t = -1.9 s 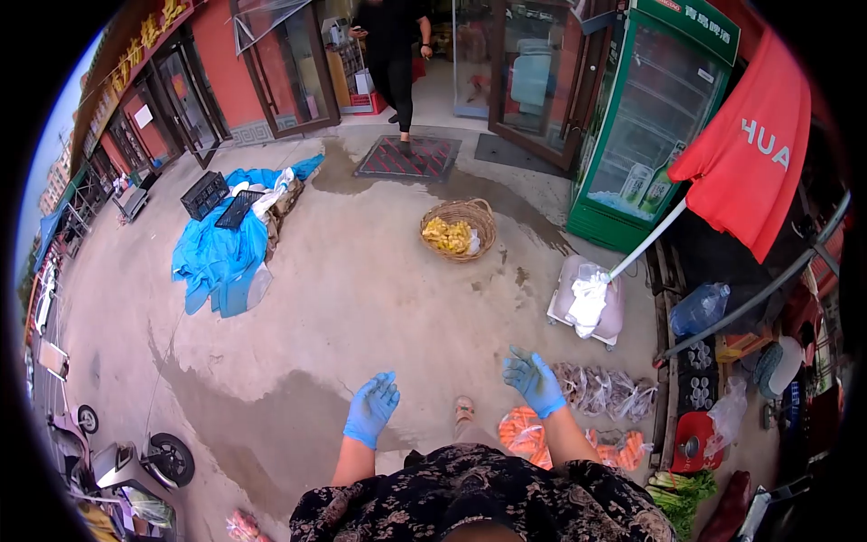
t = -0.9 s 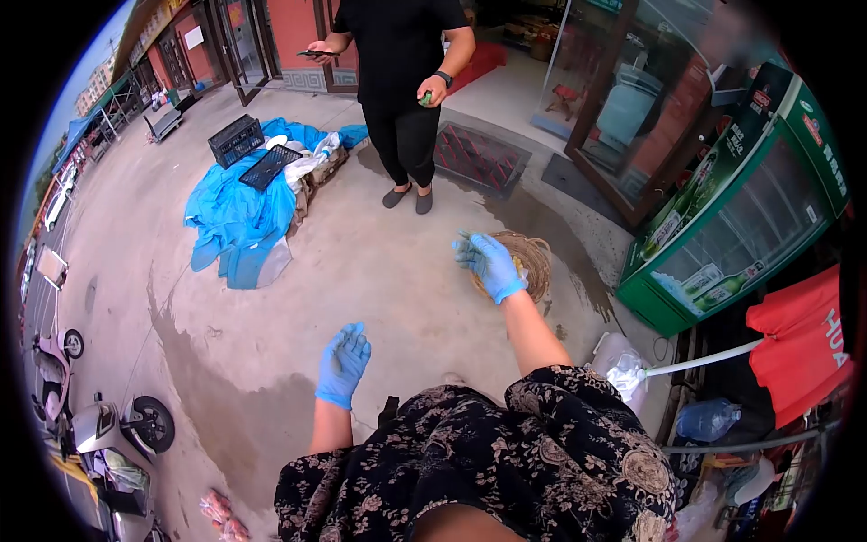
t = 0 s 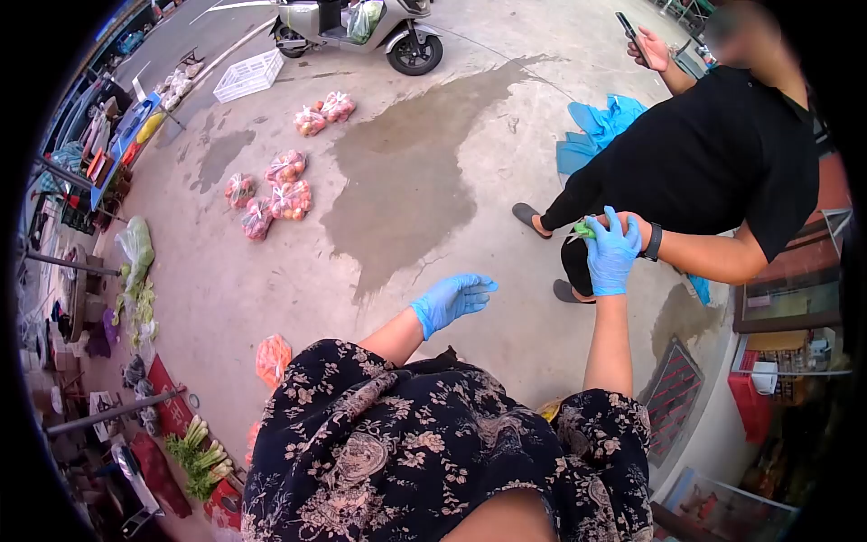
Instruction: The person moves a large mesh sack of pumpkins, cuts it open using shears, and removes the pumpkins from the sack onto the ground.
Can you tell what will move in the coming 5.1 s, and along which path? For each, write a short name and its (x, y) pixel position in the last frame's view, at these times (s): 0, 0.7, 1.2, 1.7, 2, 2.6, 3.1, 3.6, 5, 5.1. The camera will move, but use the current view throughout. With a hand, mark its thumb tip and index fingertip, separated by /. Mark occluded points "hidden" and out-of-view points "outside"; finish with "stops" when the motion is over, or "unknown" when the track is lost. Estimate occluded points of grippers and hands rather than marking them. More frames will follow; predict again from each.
green-handled shears: (583, 229) (158, 322) (122, 272) (101, 286) (80, 278) (73, 260) (68, 286) (65, 306) (59, 361) (58, 366)
left hand: (476, 279)/(488, 281) (214, 323)/(223, 317) (170, 305)/(180, 301) (143, 333)/(145, 324) (107, 338)/(107, 331) (86, 313)/(87, 309) (82, 330)/(82, 326) (74, 337)/(75, 334) (69, 370)/(69, 367) (68, 375)/(67, 372)
right hand: (594, 236)/(594, 218) (204, 315)/(207, 311) (164, 278)/(167, 280) (131, 291)/(142, 287) (103, 279)/(112, 277) (89, 259)/(94, 259) (79, 284)/(83, 283) (73, 305)/(78, 306) (64, 356)/(67, 355) (63, 360)/(66, 360)

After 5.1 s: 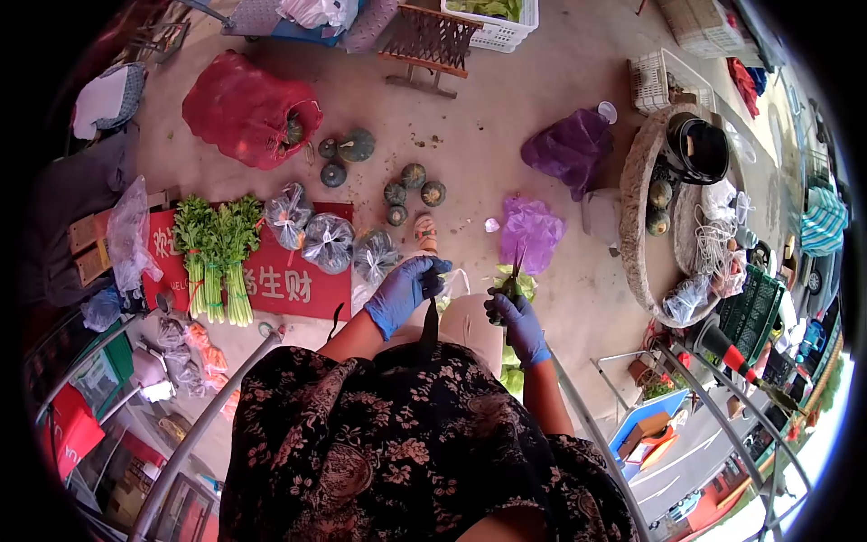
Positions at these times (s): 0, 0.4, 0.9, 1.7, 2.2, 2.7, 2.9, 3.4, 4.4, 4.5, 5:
green-handled shears: (511, 286) (505, 140) (453, 29) (223, 90) (255, 106) (283, 105) (292, 103) (303, 104) (286, 116) (283, 109) (253, 81)
left hand: (428, 261)/(442, 266) (388, 163)/(399, 156) (386, 121)/(390, 110) (217, 187)/(217, 179) (286, 160)/(286, 155) (284, 123)/(284, 123) (278, 123)/(278, 123) (280, 133)/(280, 129) (277, 136)/(276, 136) (285, 149)/(284, 148) (295, 169)/(291, 169)
right hand: (497, 298)/(492, 293) (494, 152)/(491, 157) (455, 39)/(468, 48) (225, 96)/(240, 87) (258, 108)/(265, 103) (287, 106)/(289, 109) (298, 103)/(300, 106) (307, 103)/(310, 106) (291, 115)/(287, 119) (290, 110)/(289, 112) (263, 82)/(258, 91)

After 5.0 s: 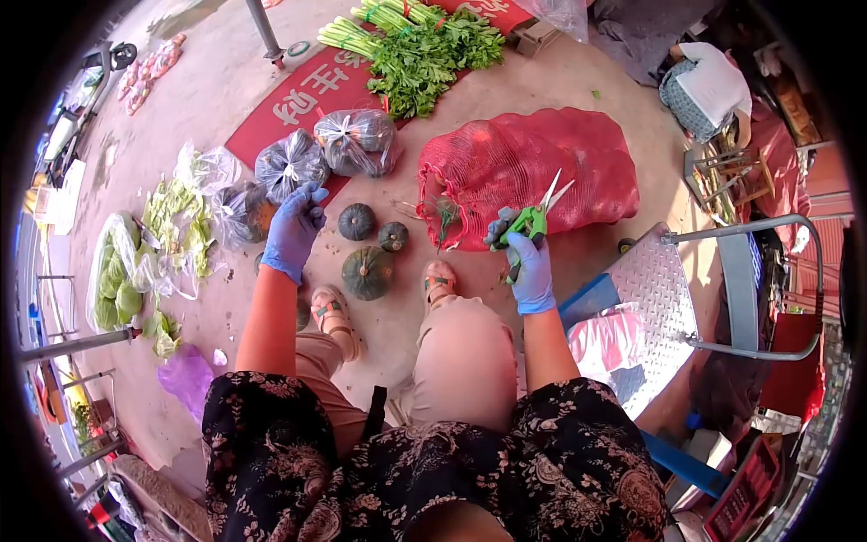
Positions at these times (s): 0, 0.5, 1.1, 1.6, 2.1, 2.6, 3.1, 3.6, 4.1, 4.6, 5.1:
green-handled shears: (532, 220) (547, 313) (322, 224) (377, 223) (374, 229) (373, 239) (379, 239) (365, 224) (358, 246) (348, 284) (330, 356)
pumpkin with a rotten patch: (443, 214) (443, 214) (443, 214) (449, 203) (443, 203) (440, 201) (449, 206) (415, 227) (389, 191) (385, 170) (238, 360)
left hand: (302, 192)/(312, 184) (239, 299)/(246, 287) (332, 223)/(342, 222) (386, 220)/(392, 220) (384, 227)/(389, 227) (381, 238)/(385, 237) (387, 240)/(389, 237) (368, 226)/(371, 226) (390, 209)/(378, 194) (371, 198)/(383, 177) (235, 465)/(222, 390)
right hand: (512, 235)/(506, 214) (520, 331)/(507, 292) (362, 225)/(352, 224) (456, 199)/(468, 190) (442, 203)/(452, 210) (440, 197)/(450, 208) (441, 208)/(468, 205) (434, 223)/(416, 224) (411, 187)/(388, 187) (417, 185)/(394, 163) (307, 356)/(283, 344)

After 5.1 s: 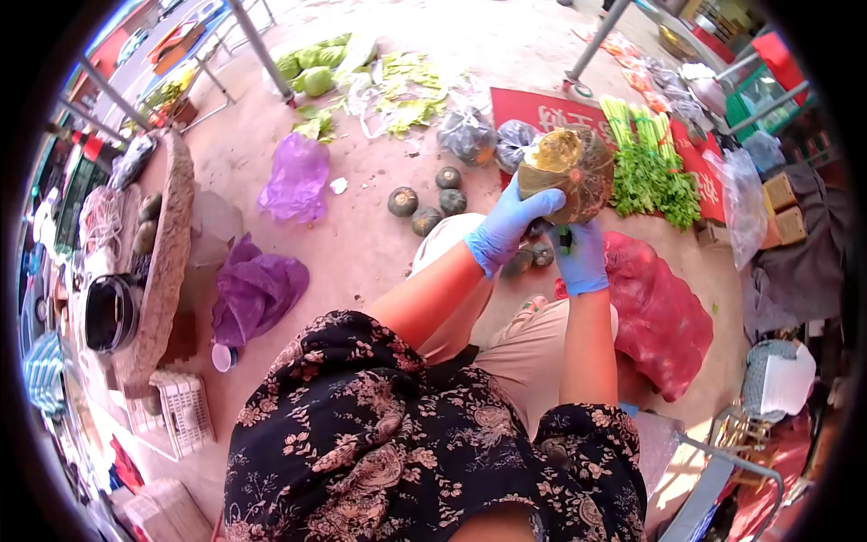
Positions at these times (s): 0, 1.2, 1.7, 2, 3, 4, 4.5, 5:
green-handled shears: (565, 237) (230, 327) (219, 367) (225, 410) (193, 406) (190, 405) (186, 408) (221, 403)
pumpkin with a rotten patch: (566, 175) (218, 312) (208, 369) (226, 411) (198, 400) (202, 392) (199, 396) (242, 395)
white plastic crate of pumpkins: (176, 411) (176, 411) (176, 411) (176, 411) (176, 411) (178, 417) (182, 419) (212, 428)
left hand: (557, 189)/(565, 169) (207, 340)/(199, 319) (190, 400)/(186, 385) (207, 431)/(208, 422) (189, 429)/(189, 425) (170, 415)/(168, 418) (185, 419)/(181, 420) (234, 434)/(227, 434)
right hand: (550, 223)/(553, 203) (198, 319)/(205, 309) (188, 349)/(196, 365) (198, 407)/(213, 417) (168, 400)/(177, 407) (177, 394)/(183, 395) (172, 396)/(178, 399) (206, 403)/(214, 406)

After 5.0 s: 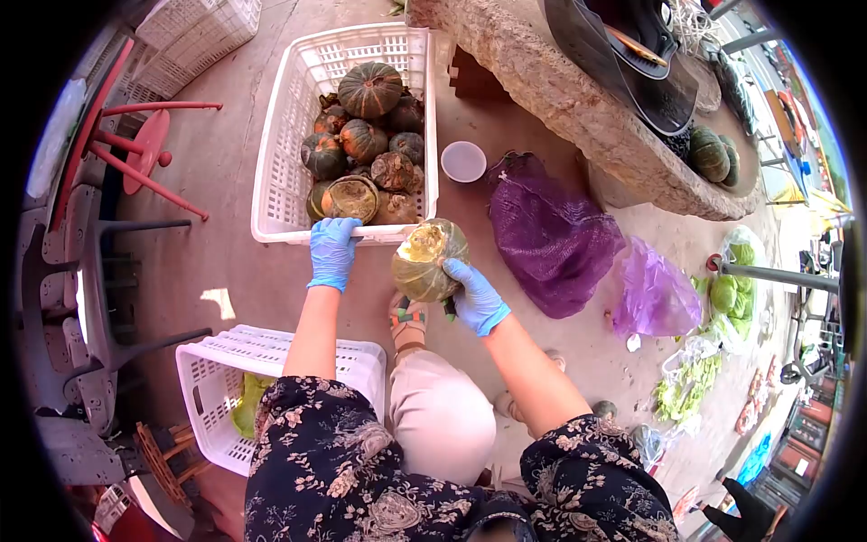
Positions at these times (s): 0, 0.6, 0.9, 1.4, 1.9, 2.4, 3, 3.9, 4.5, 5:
green-handled shears: (450, 305) (399, 303) (402, 258) (467, 317) (621, 506) (636, 519) (652, 503) outside outside outside
pumpkin with a rotten patch: (431, 260) (387, 250) (347, 214) (386, 159) stops
white plastic crate of pumpkins: (348, 138) (362, 184) stops
left hand: (358, 242)/(358, 231) (352, 275)/(358, 252) (327, 239)/(313, 230) (379, 323)/(418, 310) (517, 531)/(572, 525) (582, 539)/(615, 521) (621, 527)/(640, 525) outside outside (622, 528)/(619, 529)
right hand: (447, 264)/(431, 255) (386, 259)/(397, 254) (402, 239)/(399, 245) (484, 325)/(483, 294) (623, 512)/(642, 498) (637, 517)/(639, 520) (655, 506)/(654, 502) outside outside outside/(639, 533)

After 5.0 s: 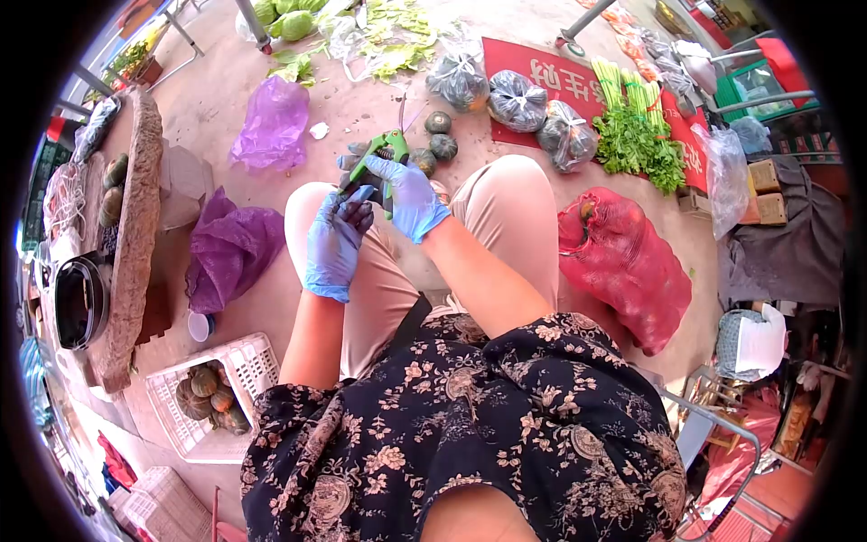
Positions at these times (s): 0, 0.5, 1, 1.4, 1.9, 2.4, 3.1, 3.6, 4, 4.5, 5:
green-handled shears: (390, 146) (589, 117) (554, 129) (566, 148) (455, 209) (477, 212) (502, 173) (500, 156) (617, 190) (659, 358) (615, 380)
left hand: (331, 196)/(354, 185) (319, 210)/(343, 192) (312, 223)/(330, 203) (337, 223)/(357, 203) (421, 215)/(438, 206) (418, 232)/(432, 221) (431, 172)/(445, 167) (451, 160)/(462, 159) (566, 194)/(573, 191) (636, 334)/(635, 335) (626, 339)/(622, 342)
right hand: (369, 158)/(356, 148) (577, 118)/(553, 96) (540, 131)/(520, 123) (555, 150)/(536, 137) (445, 218)/(432, 220) (468, 219)/(454, 221) (490, 179)/(476, 174) (491, 153)/(477, 155) (609, 186)/(601, 175) (652, 361)/(641, 359) (610, 381)/(608, 375)

